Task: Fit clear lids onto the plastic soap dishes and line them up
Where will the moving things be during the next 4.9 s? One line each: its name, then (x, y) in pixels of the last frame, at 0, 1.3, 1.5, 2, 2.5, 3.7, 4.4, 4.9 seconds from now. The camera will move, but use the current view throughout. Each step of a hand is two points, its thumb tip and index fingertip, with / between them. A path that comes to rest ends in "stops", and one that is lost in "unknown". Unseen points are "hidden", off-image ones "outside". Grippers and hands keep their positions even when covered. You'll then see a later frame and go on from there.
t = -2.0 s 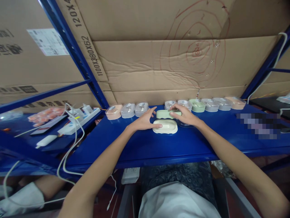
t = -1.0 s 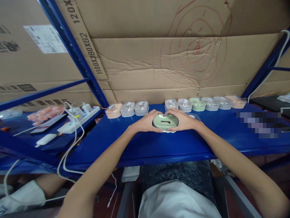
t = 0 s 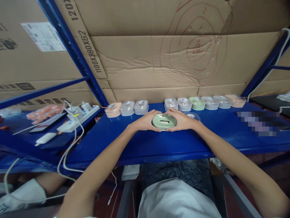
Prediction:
clear oval lid: (193, 117) (185, 111) (179, 108) (168, 119) (168, 119) (167, 119) (166, 117) (162, 115)
left hand: (162, 132)/(164, 115) (164, 133)/(164, 119) (167, 133)/(165, 113) (168, 133)/(165, 110) (167, 133)/(166, 115) (167, 132)/(167, 113) (161, 125)/(166, 114) (164, 121)/(165, 113)
right hand: (167, 131)/(163, 117) (184, 118)/(186, 110) (176, 116)/(176, 107) (167, 127)/(167, 115) (167, 128)/(166, 115) (167, 131)/(165, 114) (167, 127)/(163, 111) (165, 124)/(162, 111)

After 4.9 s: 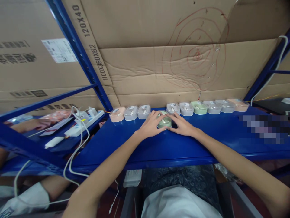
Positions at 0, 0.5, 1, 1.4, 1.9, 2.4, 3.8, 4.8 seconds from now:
green soap dish shell: (164, 122) (161, 113) (162, 111) stops
clear oval lid: (164, 119) (160, 110) stops
grey soap dish shell: (144, 112) (144, 112) (144, 112) (145, 112) (155, 123) (164, 127) (171, 128) (166, 127)
clear oval lid: (144, 110) (144, 110) (144, 110) (145, 109) (155, 121) (164, 124) (178, 114) (186, 122)
left hand: (166, 126)/(168, 118) (158, 119)/(164, 113) (161, 116)/(164, 110) (147, 114)/(150, 111) (156, 118)/(158, 116) (160, 122)/(164, 118) (169, 139)/(169, 113) (164, 138)/(164, 121)
right hand: (168, 128)/(165, 116) (168, 128)/(166, 122) (168, 128)/(168, 126) (168, 128)/(168, 126) (166, 132)/(166, 123) (166, 137)/(162, 118) (178, 123)/(172, 113) (192, 128)/(183, 117)

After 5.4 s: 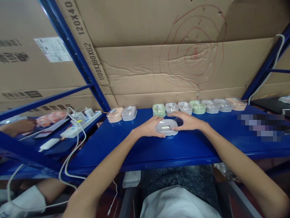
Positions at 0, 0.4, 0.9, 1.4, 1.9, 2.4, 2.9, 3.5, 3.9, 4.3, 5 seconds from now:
grey soap dish shell: (166, 127) (166, 126) (167, 122) (170, 112) (175, 107) (164, 121) (164, 124) (164, 124) stops
cream soap dish base: hidden (170, 134) (170, 131) (169, 129) (164, 127) (164, 130) (164, 133) (165, 133) (165, 133) hidden hidden
left hand: (165, 138)/(166, 122) (164, 137)/(167, 123) (165, 137)/(165, 113) (165, 136)/(163, 111) (163, 137)/(160, 116) (161, 128)/(159, 110) (162, 134)/(164, 118) (162, 135)/(164, 117) (162, 136)/(164, 118) (161, 136)/(164, 118) (161, 138)/(163, 122)
right hand: (173, 130)/(166, 116) (168, 134)/(162, 124) (168, 122)/(166, 117) (175, 106)/(175, 111) (183, 98)/(176, 106) (169, 124)/(166, 124) (168, 132)/(166, 124) (168, 133)/(166, 126) (167, 134)/(165, 125) (168, 135)/(165, 125) (168, 135)/(161, 120)

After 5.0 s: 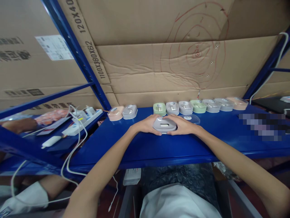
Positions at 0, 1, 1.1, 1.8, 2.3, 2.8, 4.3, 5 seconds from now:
grey soap dish shell: (165, 125) (166, 126) (165, 126) (168, 125) (169, 125) (170, 125) (147, 114) (147, 111)
clear oval lid: (191, 119) (185, 119) (185, 119) (181, 110) (169, 121) (169, 122) (147, 111) (147, 107)
left hand: (161, 136)/(163, 120) (162, 138)/(164, 119) (162, 136)/(164, 120) (166, 134)/(166, 118) (168, 134)/(167, 116) (170, 134)/(170, 117) (147, 117)/(151, 111) (150, 118)/(151, 107)
right hand: (168, 134)/(162, 119) (175, 121)/(176, 117) (178, 121)/(180, 118) (176, 118)/(175, 108) (169, 129)/(164, 119) (170, 131)/(164, 118) (170, 117)/(167, 123) (169, 117)/(167, 123)

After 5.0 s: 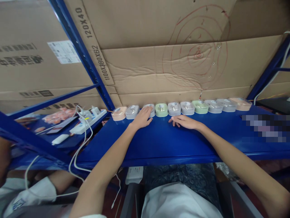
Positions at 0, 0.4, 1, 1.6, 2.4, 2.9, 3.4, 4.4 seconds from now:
grey soap dish shell: (132, 112) (133, 112) (137, 120) (163, 129) (171, 127) (168, 126) stops
clear oval lid: (132, 110) (133, 108) (138, 117) (163, 124) (171, 123) (190, 117) (188, 122) (185, 124)
left hand: (152, 118)/(153, 108) (143, 110)/(141, 107) (137, 111)/(138, 109) (161, 129)/(157, 122) (171, 138)/(173, 118) (167, 137)/(169, 121) stops
right hand: (171, 117)/(169, 124) (171, 118)/(169, 124) (171, 118)/(169, 124) (170, 127)/(167, 120) (172, 134)/(168, 121) (192, 123)/(187, 115) (193, 130)/(185, 115) (170, 135)/(166, 121)

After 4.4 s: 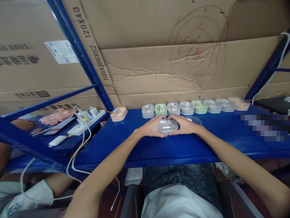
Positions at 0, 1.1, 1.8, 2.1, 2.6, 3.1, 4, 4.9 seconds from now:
grey soap dish shell: (168, 126) (168, 124) (171, 116) (171, 116) (171, 116) (170, 114) (168, 123) (168, 121)
cream soap dish base: hidden (171, 132) (167, 127) (167, 127) (166, 127) (166, 127) (169, 130) (169, 130)
left hand: (166, 137)/(168, 121) (168, 138)/(167, 114) (166, 137)/(164, 107) (165, 137)/(163, 109) (165, 136)/(164, 109) (166, 135)/(162, 107) (164, 136)/(164, 112) (166, 135)/(166, 111)
right hand: (169, 136)/(166, 121) (170, 128)/(170, 123) (173, 113)/(174, 114) (172, 113)/(174, 114) (172, 113)/(174, 115) (174, 111)/(173, 115) (168, 124)/(166, 118) (168, 122)/(166, 116)

